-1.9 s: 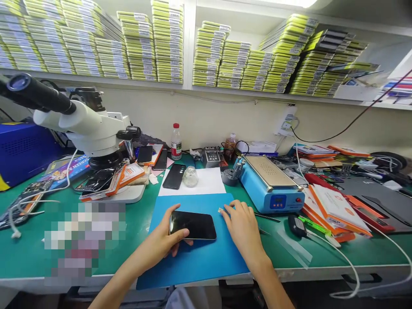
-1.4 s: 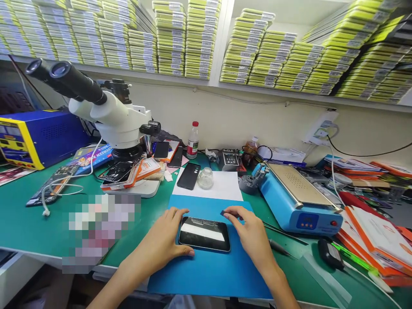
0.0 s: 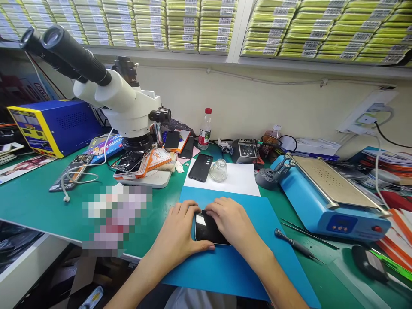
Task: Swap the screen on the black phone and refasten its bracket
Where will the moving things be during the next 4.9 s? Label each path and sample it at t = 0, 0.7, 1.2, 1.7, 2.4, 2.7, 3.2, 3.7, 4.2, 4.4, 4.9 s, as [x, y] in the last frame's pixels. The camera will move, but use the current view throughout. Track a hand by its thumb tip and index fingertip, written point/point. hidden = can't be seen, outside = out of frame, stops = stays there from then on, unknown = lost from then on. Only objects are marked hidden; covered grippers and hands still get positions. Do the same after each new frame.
black smartphone with silver frame: [212, 228] [218, 230] [219, 229] [223, 232] [220, 210] [211, 226] [226, 240] [223, 238] stops
thin metal razor blade: [204, 212] [205, 210] [205, 209] [240, 190] [247, 211] [247, 211] [246, 212] [231, 221] [230, 220] stops
left hand: [212, 246]/[202, 214] [212, 247]/[202, 214] [212, 247]/[202, 214] [211, 252]/[204, 215] [213, 186]/[220, 189] [233, 194]/[228, 206] [237, 275]/[242, 228] [220, 256]/[219, 220] stops
right hand: [210, 209]/[204, 213] [208, 208]/[203, 212] [209, 208]/[204, 211] [240, 190]/[234, 189] [251, 211]/[243, 212] [250, 211]/[242, 211] [249, 212]/[241, 212] [236, 218]/[230, 221] [235, 217]/[229, 220] [235, 218]/[229, 222] [231, 216]/[227, 220]

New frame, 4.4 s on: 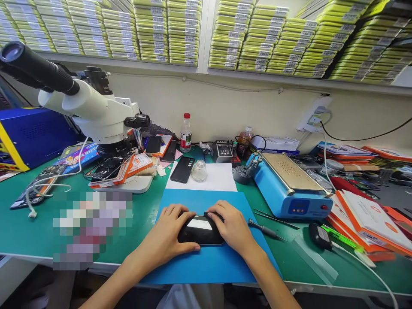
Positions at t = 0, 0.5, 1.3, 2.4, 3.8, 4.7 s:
thin metal razor blade: [206, 214] [206, 213] [184, 211] [184, 211] [238, 212] [238, 212]
left hand: [198, 247]/[197, 214] [198, 247]/[197, 215] [186, 244]/[182, 215] [185, 244]/[182, 216] [175, 217]/[178, 197] [200, 261]/[222, 229]
right hand: [211, 211]/[206, 216] [208, 210]/[205, 214] [188, 208]/[184, 211] [186, 209]/[183, 214] [205, 249]/[213, 216] [210, 177]/[212, 166]

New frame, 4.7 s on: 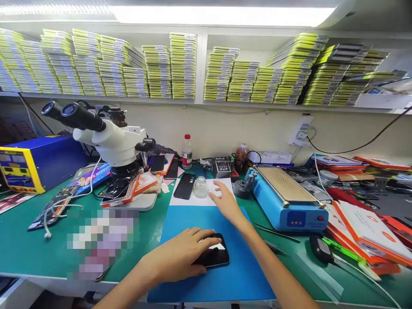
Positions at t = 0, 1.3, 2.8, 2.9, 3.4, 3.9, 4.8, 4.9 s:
black smartphone with silver frame: [206, 251] [203, 251] [200, 243] [200, 243] [200, 243] [202, 238] stops
gray precision screwdriver: [272, 247] [272, 247] [272, 247] [265, 243] [250, 233] [226, 216] [217, 219] [217, 219]
left hand: [204, 276]/[223, 243] [184, 249]/[190, 240] [164, 217]/[165, 222] [162, 221]/[160, 238] [162, 231]/[159, 255] [209, 248]/[215, 248] stops
right hand: [209, 192]/[211, 182] [223, 204]/[217, 197] [265, 232]/[263, 220] [262, 239]/[259, 233] [243, 230]/[240, 228] [227, 218]/[231, 204] [216, 223]/[218, 208] [216, 223]/[218, 208]

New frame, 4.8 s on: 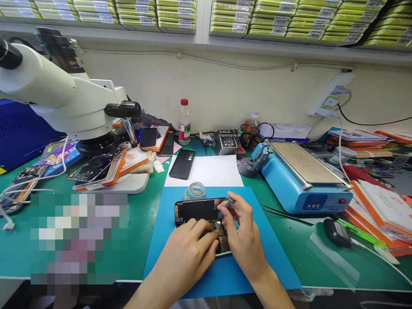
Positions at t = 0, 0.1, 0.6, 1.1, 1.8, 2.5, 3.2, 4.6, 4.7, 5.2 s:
gray precision screwdriver: [225, 207] [226, 207] [222, 210] [231, 207] [232, 208] [230, 207] [226, 208] [234, 208] [229, 207] [224, 207]
left hand: [214, 240]/[219, 240] [213, 240]/[219, 239] [213, 239]/[219, 235] [198, 227]/[203, 226] [187, 211]/[180, 215] [186, 212]/[181, 213] [185, 212]/[181, 209] [208, 231]/[209, 237] stops
right hand: [225, 212]/[227, 194] [225, 212]/[228, 194] [221, 213]/[220, 195] [232, 211]/[236, 191] [232, 212]/[234, 193] [229, 212]/[231, 193] [222, 211]/[225, 194] [231, 215]/[238, 194] [227, 213]/[233, 192] [223, 214]/[227, 192]

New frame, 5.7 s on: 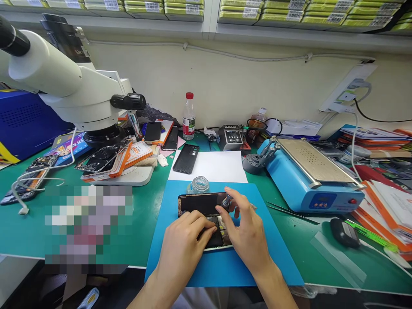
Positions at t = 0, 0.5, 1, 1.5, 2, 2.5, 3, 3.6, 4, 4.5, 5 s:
gray precision screwdriver: [226, 203] [224, 202] [226, 203] [236, 202] [241, 206] [235, 206] [232, 211] stops
right hand: [221, 207]/[226, 188] [221, 207]/[221, 188] [226, 206]/[228, 185] [235, 206]/[244, 186] [238, 213]/[244, 192] [235, 214]/[238, 192] [226, 215]/[230, 196] [240, 215]/[233, 195] [236, 215]/[241, 195] [233, 215]/[235, 194] [231, 215]/[233, 194]

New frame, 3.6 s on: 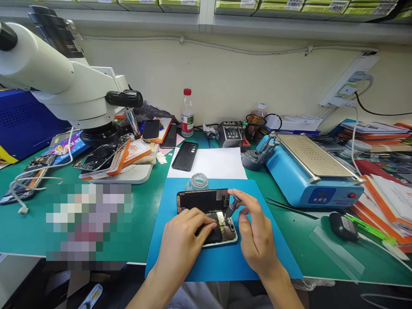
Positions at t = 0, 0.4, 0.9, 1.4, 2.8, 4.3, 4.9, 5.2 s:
gray precision screwdriver: [232, 208] [235, 207] [232, 205] [232, 205] [234, 204] [203, 200] stops
left hand: [211, 222]/[214, 227] [213, 224]/[217, 226] [211, 221]/[214, 227] [211, 221]/[214, 226] [212, 223]/[214, 228] [186, 219]/[189, 223] stops
right hand: [239, 211]/[233, 191] [235, 211]/[240, 191] [232, 211]/[235, 190] [231, 210]/[232, 190] [232, 211]/[237, 189] [204, 208]/[203, 186] stops

